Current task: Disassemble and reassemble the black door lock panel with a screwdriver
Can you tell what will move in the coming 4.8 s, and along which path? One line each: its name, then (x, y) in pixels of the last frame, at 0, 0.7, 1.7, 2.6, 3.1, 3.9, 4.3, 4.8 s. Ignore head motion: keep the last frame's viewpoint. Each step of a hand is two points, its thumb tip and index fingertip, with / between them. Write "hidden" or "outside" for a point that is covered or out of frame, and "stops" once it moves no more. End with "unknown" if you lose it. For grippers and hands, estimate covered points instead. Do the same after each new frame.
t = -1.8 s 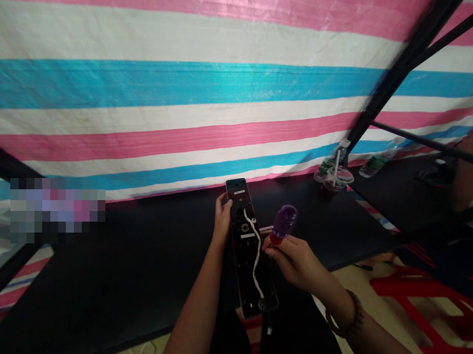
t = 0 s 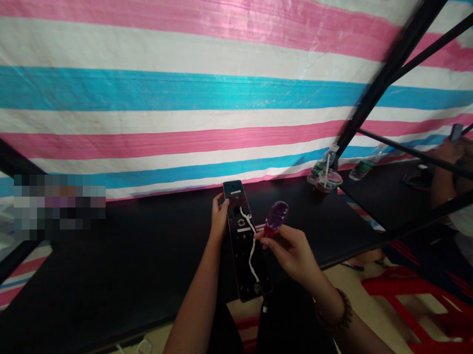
purple-handled screwdriver: (271, 228) (264, 225) (269, 226) (269, 214) (285, 230) (280, 249) (304, 259) (281, 248)
left hand: (229, 199)/(225, 194) (229, 199)/(224, 194) (240, 211)/(239, 202) (234, 210)/(233, 198) (234, 212)/(237, 205) (234, 213)/(236, 205) (258, 253)/(266, 246) (259, 257)/(265, 254)
right hand: (261, 238)/(258, 240) (256, 239)/(256, 241) (268, 241)/(260, 246) (272, 232)/(264, 238) (266, 242)/(263, 249) (266, 258)/(258, 257) (263, 259)/(259, 250) (262, 251)/(261, 253)

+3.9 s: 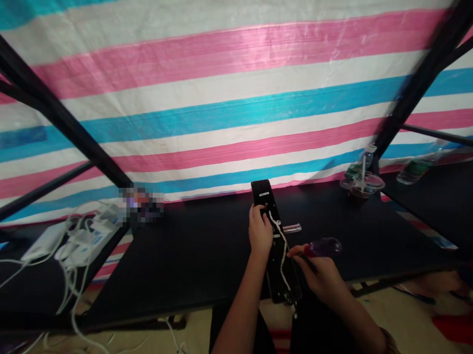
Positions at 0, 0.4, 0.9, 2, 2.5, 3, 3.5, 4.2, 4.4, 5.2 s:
purple-handled screwdriver: (310, 251) (337, 263) (311, 249) (317, 249) (331, 256) (328, 256) (322, 255) (311, 257) (307, 242) (299, 260)
left hand: (264, 214)/(265, 207) (288, 254)/(295, 247) (290, 258)/(295, 255) (289, 258)/(293, 255) (285, 260)/(290, 260) (284, 258)/(290, 257) (284, 258)/(291, 256) (285, 258)/(292, 256) (286, 257)/(292, 253) (286, 257)/(293, 252)
right hand: (296, 258)/(288, 256) (293, 258)/(289, 250) (292, 250)/(291, 253) (306, 256)/(296, 253) (313, 260)/(304, 256) (313, 257)/(302, 255) (303, 256)/(293, 256) (297, 258)/(287, 256) (296, 251)/(288, 252) (291, 258)/(285, 260)

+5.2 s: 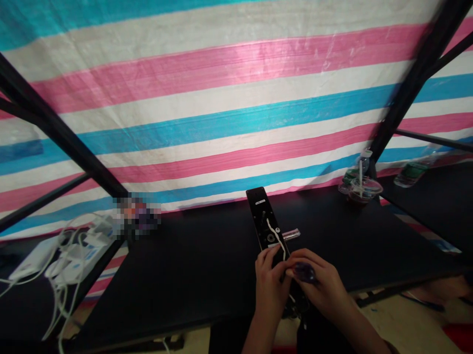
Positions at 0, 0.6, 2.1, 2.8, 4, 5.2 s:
purple-handled screwdriver: (300, 271) (313, 249) (306, 257) (306, 267) (306, 279) (307, 262)
right hand: (292, 270)/(286, 272) (307, 260)/(297, 258) (299, 267)/(290, 267) (300, 269)/(287, 265) (300, 278)/(289, 274) (299, 269)/(288, 267)

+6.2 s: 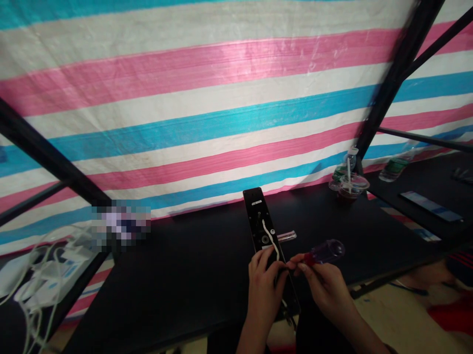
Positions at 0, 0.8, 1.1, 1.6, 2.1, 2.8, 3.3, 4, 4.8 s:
purple-handled screwdriver: (311, 258) (314, 261) (326, 225) (276, 166) (258, 169) (254, 164) (262, 161) stops
right hand: (300, 263)/(290, 266) (302, 267)/(295, 273) (306, 225)/(293, 229) (269, 169)/(265, 178) (255, 174)/(255, 182) (254, 171)/(253, 177) (257, 169)/(257, 173) (257, 169)/(256, 171) (255, 169)/(260, 174)

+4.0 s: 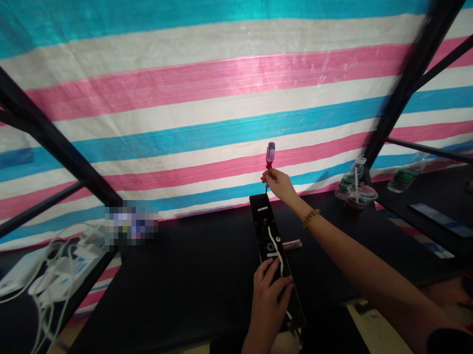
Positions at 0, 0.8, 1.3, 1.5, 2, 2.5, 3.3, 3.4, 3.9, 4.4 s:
purple-handled screwdriver: (269, 165) (268, 166) (272, 166) (274, 165) (272, 165) (270, 168) (308, 190) (312, 203) (342, 231) (347, 263)
left hand: (286, 283)/(292, 278) (286, 284)/(293, 278) (285, 283)/(292, 278) (285, 284)/(292, 278) (285, 282)/(293, 278) (284, 282)/(292, 277) (266, 265)/(264, 254) (264, 262)/(260, 249) (250, 267)/(252, 266) (229, 265)/(229, 262)
right hand: (264, 175)/(263, 177) (263, 176)/(267, 181) (266, 177)/(265, 179) (267, 176)/(266, 177) (268, 177)/(265, 178) (265, 178)/(266, 182) (291, 200)/(290, 204) (295, 212)/(294, 218) (317, 239)/(312, 243) (321, 268)/(314, 268)

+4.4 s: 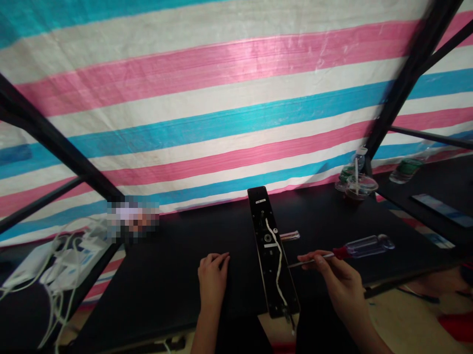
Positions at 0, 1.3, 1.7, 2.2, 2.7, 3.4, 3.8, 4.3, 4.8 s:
purple-handled screwdriver: (341, 253) (322, 275) (300, 263) (310, 258) (320, 253) (315, 261) (314, 264) (319, 263) (303, 254)
left hand: (227, 256)/(228, 254) (271, 252)/(271, 241) (273, 254)/(270, 237) (274, 262)/(272, 256) (270, 258)/(267, 245) (272, 230)/(269, 231) (275, 228)/(269, 229) (278, 231)/(269, 229) (276, 233)/(269, 230)
right hand: (316, 258)/(309, 258) (302, 271)/(293, 269) (295, 268)/(286, 268) (297, 263)/(291, 262) (307, 261)/(298, 257) (305, 268)/(294, 267) (304, 268)/(292, 267) (306, 268)/(294, 268) (291, 260)/(284, 262)

